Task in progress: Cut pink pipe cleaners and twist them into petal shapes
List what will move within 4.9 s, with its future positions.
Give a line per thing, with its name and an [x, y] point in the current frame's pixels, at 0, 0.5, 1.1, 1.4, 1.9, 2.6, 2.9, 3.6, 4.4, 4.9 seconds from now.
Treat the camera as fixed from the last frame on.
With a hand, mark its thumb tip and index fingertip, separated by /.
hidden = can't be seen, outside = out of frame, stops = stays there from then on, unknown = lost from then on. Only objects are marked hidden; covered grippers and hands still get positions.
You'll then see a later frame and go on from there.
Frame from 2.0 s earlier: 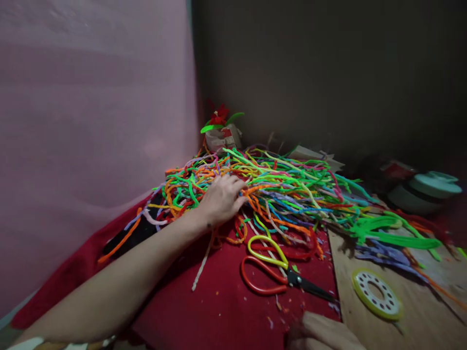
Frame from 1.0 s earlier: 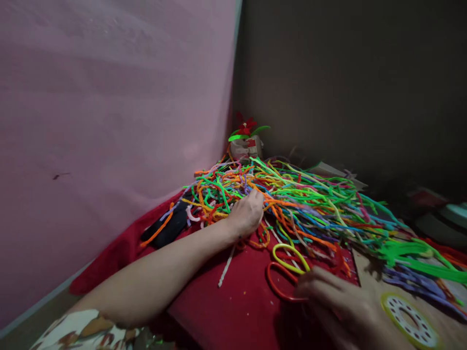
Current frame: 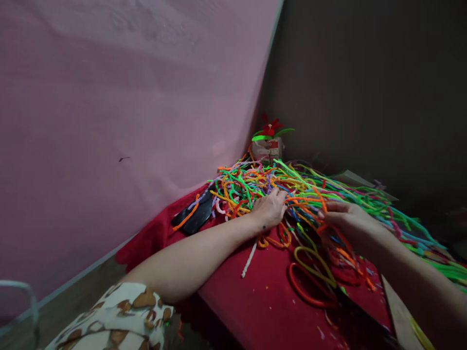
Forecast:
bunch of orange pipe cleaners: [323, 206] [387, 213] [425, 209] [385, 217] [321, 225] [410, 211] [397, 240] [367, 243] [358, 245] [358, 249]
left hand: [288, 207]/[288, 197] [286, 206]/[288, 198] [288, 198]/[292, 199] [290, 187]/[291, 189] [306, 193]/[306, 198] [283, 174]/[285, 175] [279, 175]/[280, 177] [275, 215]/[284, 214] [249, 162]/[251, 162] [244, 152]/[240, 144]
right hand: [318, 219]/[321, 219] [387, 215]/[392, 209] [429, 213]/[440, 206] [389, 224]/[395, 217] [329, 228]/[327, 216] [395, 206]/[393, 209] [388, 215]/[371, 221] [373, 220]/[352, 211] [357, 226]/[343, 217] [356, 226]/[344, 216]

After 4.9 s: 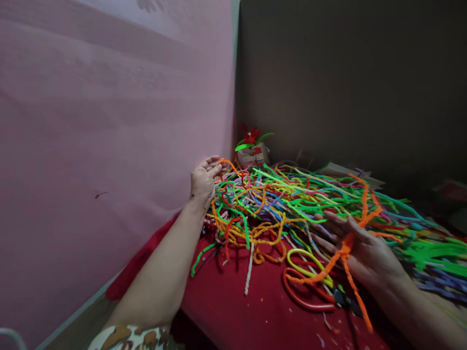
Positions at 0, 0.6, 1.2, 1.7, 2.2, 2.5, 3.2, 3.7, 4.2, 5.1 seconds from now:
bunch of orange pipe cleaners: [348, 243] [347, 242] [348, 241] [361, 239] [368, 253] [372, 251] [362, 250] [358, 264] [358, 251] [230, 175]
left hand: [222, 165]/[218, 159] [209, 164]/[211, 158] [223, 181]/[220, 176] [196, 166]/[194, 167] [294, 262]/[296, 271] [304, 279]/[301, 288] [293, 280]/[290, 289] [321, 292]/[323, 298] [343, 280]/[342, 296] [230, 182]/[228, 185]
right hand: [343, 220]/[329, 211] [343, 220]/[328, 214] [340, 220]/[328, 212] [349, 214]/[333, 206] [337, 218]/[319, 214] [350, 215]/[336, 210] [343, 221]/[341, 217] [338, 225]/[341, 223] [340, 225]/[334, 225] [330, 221]/[316, 217]

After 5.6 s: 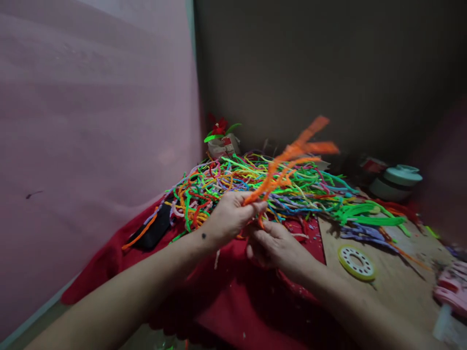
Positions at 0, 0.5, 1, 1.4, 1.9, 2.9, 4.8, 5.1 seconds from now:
bunch of orange pipe cleaners: [261, 191] [224, 159] [175, 168] [172, 178] [169, 191] stops
left hand: [268, 207]/[260, 217] [238, 168]/[233, 182] [185, 179]/[169, 178] [207, 164]/[206, 160] [266, 199]/[270, 189] [262, 213]/[271, 200] stops
right hand: [247, 229]/[254, 253] [238, 251]/[245, 270] [277, 191]/[276, 175] [273, 213]/[267, 199] [274, 225]/[266, 205] [276, 201]/[269, 204] unknown

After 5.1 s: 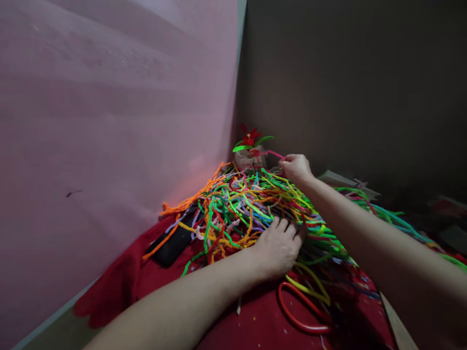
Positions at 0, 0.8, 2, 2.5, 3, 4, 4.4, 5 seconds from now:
bunch of pink pipe cleaners: [276, 155] [261, 168] [277, 122] [200, 172] [227, 182] [212, 164] [264, 200] [266, 203]
left hand: [299, 246]/[307, 227] [299, 251]/[303, 234] [291, 214]/[293, 201] [213, 163]/[223, 168] [243, 184]/[247, 185] [228, 159]/[229, 165] [288, 209]/[283, 206] [285, 215]/[283, 208]
right hand: [282, 162]/[280, 164] [265, 174]/[268, 173] [283, 141]/[285, 149] [247, 179]/[249, 183] [248, 162]/[249, 161] [298, 181]/[301, 192] [285, 205]/[283, 207] [276, 198]/[280, 200]

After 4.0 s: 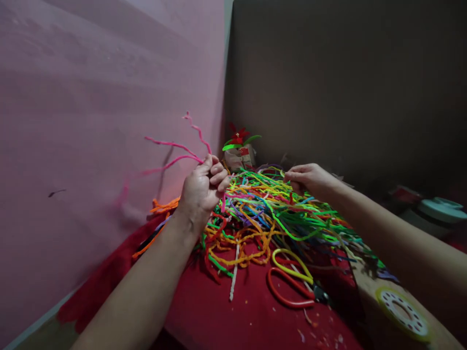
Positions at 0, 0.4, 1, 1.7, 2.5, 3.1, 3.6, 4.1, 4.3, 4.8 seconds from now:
bunch of pink pipe cleaners: [203, 161] [253, 194] [254, 199] [250, 193] [245, 187] [261, 200] [270, 194] [253, 185] [251, 182] [222, 169]
left hand: [218, 157]/[218, 162] [274, 202]/[270, 199] [272, 208]/[271, 202] [268, 195]/[266, 189] [264, 183]/[263, 190] [272, 205]/[276, 206] [289, 199]/[285, 194] [265, 183]/[268, 185] [265, 179]/[265, 183] [228, 160]/[234, 166]
right hand: [283, 177]/[285, 186] [272, 200]/[271, 202] [265, 194]/[268, 196] [343, 127]/[347, 129] [290, 185]/[292, 189] [321, 173]/[322, 178] [300, 183]/[301, 190] [285, 212]/[277, 194] [284, 210]/[274, 210] [298, 208]/[291, 208]

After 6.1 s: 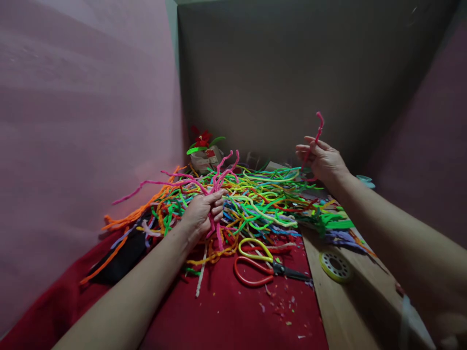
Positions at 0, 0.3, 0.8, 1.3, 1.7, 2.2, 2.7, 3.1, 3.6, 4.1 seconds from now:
bunch of pink pipe cleaners: [213, 193] [213, 189] [277, 158] [230, 108] [270, 144] [252, 176] [232, 248] [233, 262] [242, 264] [253, 268]
left hand: [227, 192]/[226, 194] [227, 187]/[228, 188] [290, 153]/[293, 155] [244, 97]/[253, 111] [283, 135]/[291, 150] [266, 162]/[270, 180] [224, 229]/[225, 236] [220, 240]/[218, 240] [203, 226]/[197, 212] [249, 265]/[252, 256]
right hand: [310, 140]/[305, 137] [293, 156]/[290, 156] [283, 171]/[281, 178] [294, 174]/[289, 173] [278, 181]/[273, 176] [286, 200]/[288, 219] [282, 274]/[290, 288] [280, 274]/[282, 280] [295, 267]/[293, 278] [289, 271]/[277, 260]

